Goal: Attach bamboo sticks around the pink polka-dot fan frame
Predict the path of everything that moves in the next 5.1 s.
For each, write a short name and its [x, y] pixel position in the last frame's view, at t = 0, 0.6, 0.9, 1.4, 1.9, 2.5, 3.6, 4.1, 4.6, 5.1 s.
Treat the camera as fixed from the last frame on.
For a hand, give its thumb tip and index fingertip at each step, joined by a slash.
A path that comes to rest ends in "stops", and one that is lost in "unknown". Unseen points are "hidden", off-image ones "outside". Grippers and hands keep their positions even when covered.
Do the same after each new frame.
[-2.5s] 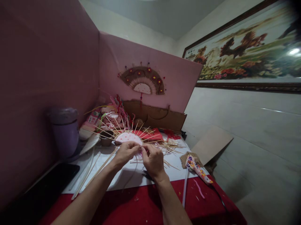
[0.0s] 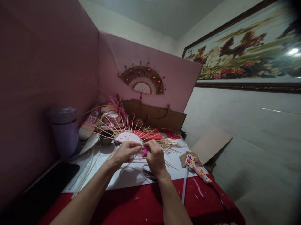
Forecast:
thin pink string: [142, 149] [143, 148] [143, 148] [141, 148] [142, 148] [137, 149] [148, 147] [148, 145] [142, 142] [150, 144]
left hand: [142, 146]/[142, 150] [144, 148]/[142, 154] [144, 147]/[142, 153] [143, 147]/[142, 152] [145, 148]/[142, 154] [138, 140]/[136, 146] [140, 146]/[136, 150] [143, 148]/[139, 152] [141, 144]/[137, 148] [138, 143]/[137, 147]
right hand: [149, 148]/[144, 148] [149, 146]/[145, 147] [147, 146]/[145, 142] [143, 148]/[141, 148] [147, 146]/[145, 146] [137, 184]/[129, 184] [162, 148]/[157, 146] [157, 144]/[153, 139] [145, 138]/[145, 142] [163, 138]/[161, 139]

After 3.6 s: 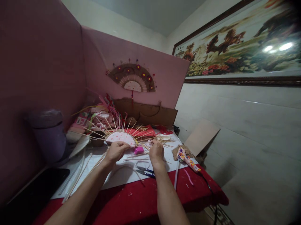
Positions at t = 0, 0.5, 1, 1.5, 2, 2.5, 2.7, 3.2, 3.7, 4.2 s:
thin pink string: [141, 145] [140, 143] [135, 140] [142, 142] [130, 142] [132, 143] [129, 144] [129, 145] [136, 142] [130, 146]
left hand: [131, 145]/[128, 149] [135, 147]/[131, 151] [132, 143]/[128, 146] [129, 142]/[128, 146] [128, 139]/[129, 145] [131, 142]/[128, 147] [131, 141]/[126, 147] [131, 142]/[127, 149] [128, 140]/[124, 146] [132, 145]/[130, 149]
right hand: [155, 145]/[150, 143] [149, 142]/[144, 137] [137, 136]/[137, 141] [154, 135]/[153, 136] [134, 141]/[132, 143] [135, 140]/[134, 143] [131, 143]/[131, 144] [132, 145]/[130, 146] [138, 142]/[136, 143] [133, 146]/[132, 146]

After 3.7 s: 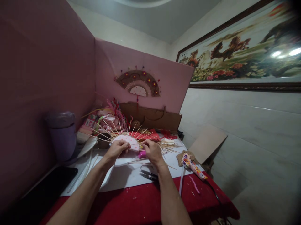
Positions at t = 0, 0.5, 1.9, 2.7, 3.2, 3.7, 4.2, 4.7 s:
thin pink string: [141, 145] [136, 149] [136, 148] [136, 147] [138, 147] [137, 150] [135, 147] [144, 144]
left hand: [133, 143]/[130, 149] [138, 147]/[135, 151] [137, 148]/[135, 152] [136, 146]/[136, 150] [136, 147]/[137, 150] [135, 143]/[134, 148] stops
right hand: [143, 145]/[141, 146] [138, 148]/[137, 148] [138, 148]/[137, 153] [138, 147]/[136, 148] [142, 145]/[141, 148] [136, 176]/[127, 177] [138, 146]/[135, 148] [154, 141]/[151, 138]

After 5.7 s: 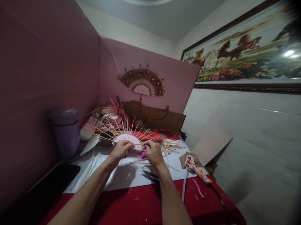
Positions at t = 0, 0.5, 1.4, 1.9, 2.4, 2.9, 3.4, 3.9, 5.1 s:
thin pink string: [142, 146] [140, 148] [139, 147] [144, 147] [140, 150] [145, 145] [150, 145] [150, 142] [139, 145]
left hand: [135, 144]/[134, 147] [142, 148]/[140, 151] [137, 149]/[139, 151] [140, 147]/[139, 150] [139, 145]/[136, 149] [140, 147]/[138, 151] [137, 145]/[134, 149] [137, 145]/[133, 150] [136, 145]/[138, 148]
right hand: [146, 146]/[142, 145] [144, 146]/[141, 146] [141, 148]/[140, 149] [149, 142]/[147, 145] [130, 178]/[120, 178] [150, 141]/[147, 145] [164, 140]/[162, 142] [157, 141]/[155, 135] [141, 144]/[139, 149]

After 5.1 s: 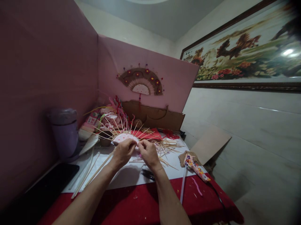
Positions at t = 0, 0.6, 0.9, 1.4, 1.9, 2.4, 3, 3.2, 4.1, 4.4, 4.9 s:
left hand: [135, 145]/[137, 147] [136, 143]/[136, 145] [136, 144]/[137, 144] [134, 145]/[137, 147] [134, 146]/[136, 148] [135, 145]/[136, 147] [134, 143]/[135, 144] [134, 144]/[135, 146] [133, 139]/[131, 143] [132, 137]/[133, 138] [137, 144]/[137, 147]

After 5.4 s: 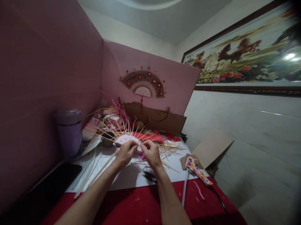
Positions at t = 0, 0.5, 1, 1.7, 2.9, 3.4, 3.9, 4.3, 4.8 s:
thin pink string: [140, 144] [138, 150] [137, 150] [139, 148] stops
right hand: [141, 144]/[141, 147] [139, 152]/[139, 153] [139, 151]/[138, 151] [140, 152]/[140, 152] [139, 146]/[139, 148] [138, 146]/[139, 148] [139, 146]/[140, 148] stops

